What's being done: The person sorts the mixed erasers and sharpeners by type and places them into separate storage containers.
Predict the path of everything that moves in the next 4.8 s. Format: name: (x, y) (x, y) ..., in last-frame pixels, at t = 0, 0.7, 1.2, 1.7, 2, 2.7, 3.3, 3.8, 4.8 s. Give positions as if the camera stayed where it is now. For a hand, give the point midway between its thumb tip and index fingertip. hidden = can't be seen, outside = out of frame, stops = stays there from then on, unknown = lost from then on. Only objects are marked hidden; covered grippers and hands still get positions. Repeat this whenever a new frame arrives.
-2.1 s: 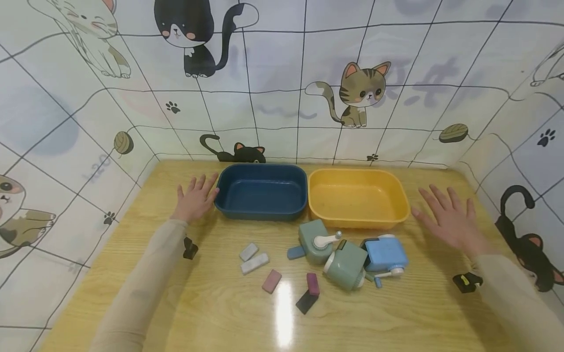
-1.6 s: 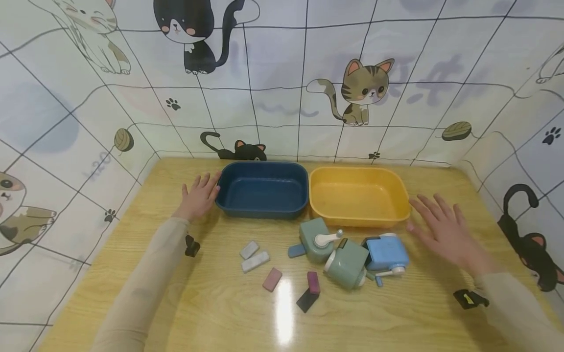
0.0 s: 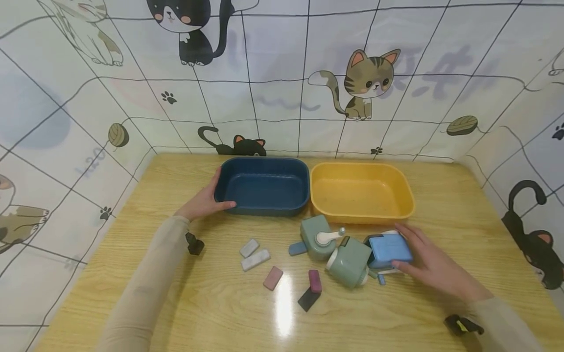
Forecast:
blue crank pencil sharpener: (389, 250) (389, 250) (393, 251) (400, 248) (402, 245) (390, 225) (376, 216) (369, 208) (351, 181)
right hand: (397, 243) (392, 243) (395, 247) (404, 246) (407, 242) (394, 222) (379, 214) (371, 205) (354, 178)

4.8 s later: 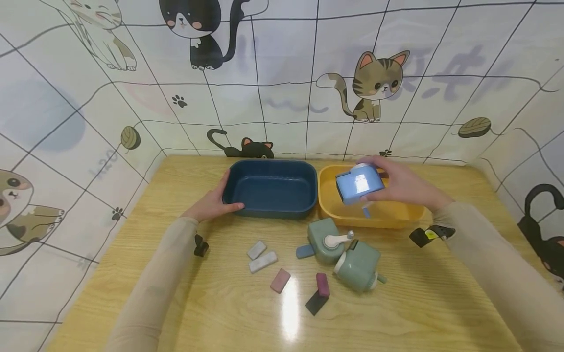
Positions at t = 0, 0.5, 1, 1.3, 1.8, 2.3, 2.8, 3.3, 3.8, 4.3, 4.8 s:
blue crank pencil sharpener: (360, 184) (350, 177) (347, 176) (346, 179) (342, 185) (338, 186) stops
right hand: (363, 181) (353, 173) (351, 171) (350, 174) (346, 180) (342, 182) (342, 184) (353, 184) (362, 192) (363, 213) (367, 236)

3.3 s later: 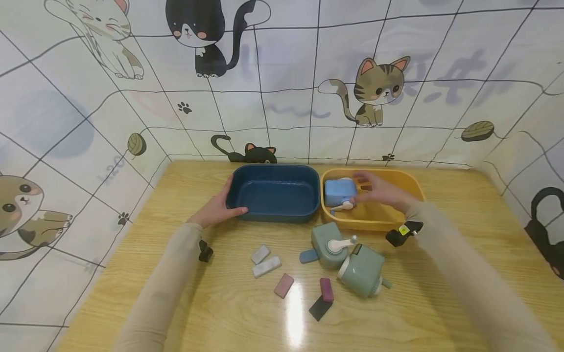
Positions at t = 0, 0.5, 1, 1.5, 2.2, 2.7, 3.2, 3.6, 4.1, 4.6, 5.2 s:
green crank pencil sharpener: (362, 271) (362, 271) (362, 271) (362, 271) (362, 271) (363, 269) (363, 269) (365, 269) (372, 258) (377, 243) (379, 232)
right hand: (355, 188) (365, 196) (365, 217) (370, 240) (368, 256) (362, 261) (361, 267) (362, 266) (371, 255) (376, 241) (378, 231)

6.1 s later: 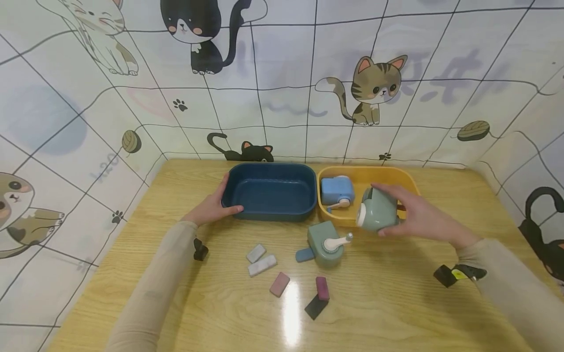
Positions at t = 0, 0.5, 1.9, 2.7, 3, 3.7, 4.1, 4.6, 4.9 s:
green crank pencil sharpener: (378, 211) (376, 200) (368, 202) stops
right hand: (378, 208) (376, 198) (368, 200) (367, 201) (362, 208) (348, 224) (342, 232) (333, 234) (328, 235)

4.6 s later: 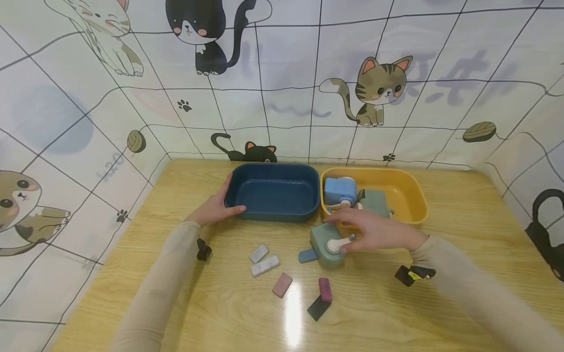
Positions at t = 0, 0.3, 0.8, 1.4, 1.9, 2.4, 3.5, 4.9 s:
green crank pencil sharpener: (328, 245) (328, 245) (329, 247) (329, 249) (331, 250) (332, 250) (347, 238) (380, 207)
right hand: (336, 236) (332, 237) (330, 242) (332, 245) (334, 247) (337, 249) (352, 237) (385, 207)

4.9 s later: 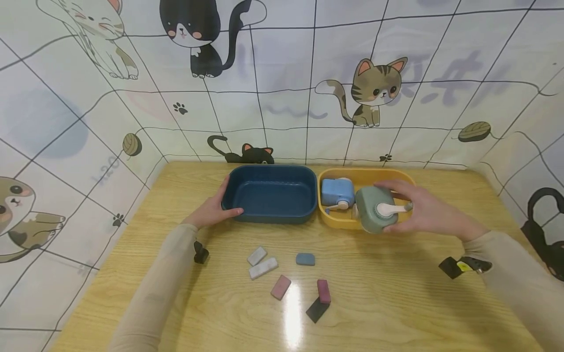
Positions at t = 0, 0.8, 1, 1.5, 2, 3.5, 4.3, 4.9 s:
green crank pencil sharpener: (376, 208) (394, 197) (401, 193) (407, 187) (406, 189) (393, 191) stops
right hand: (382, 208) (400, 193) (406, 190) (413, 185) (409, 184) (397, 180) (385, 192) (377, 211)

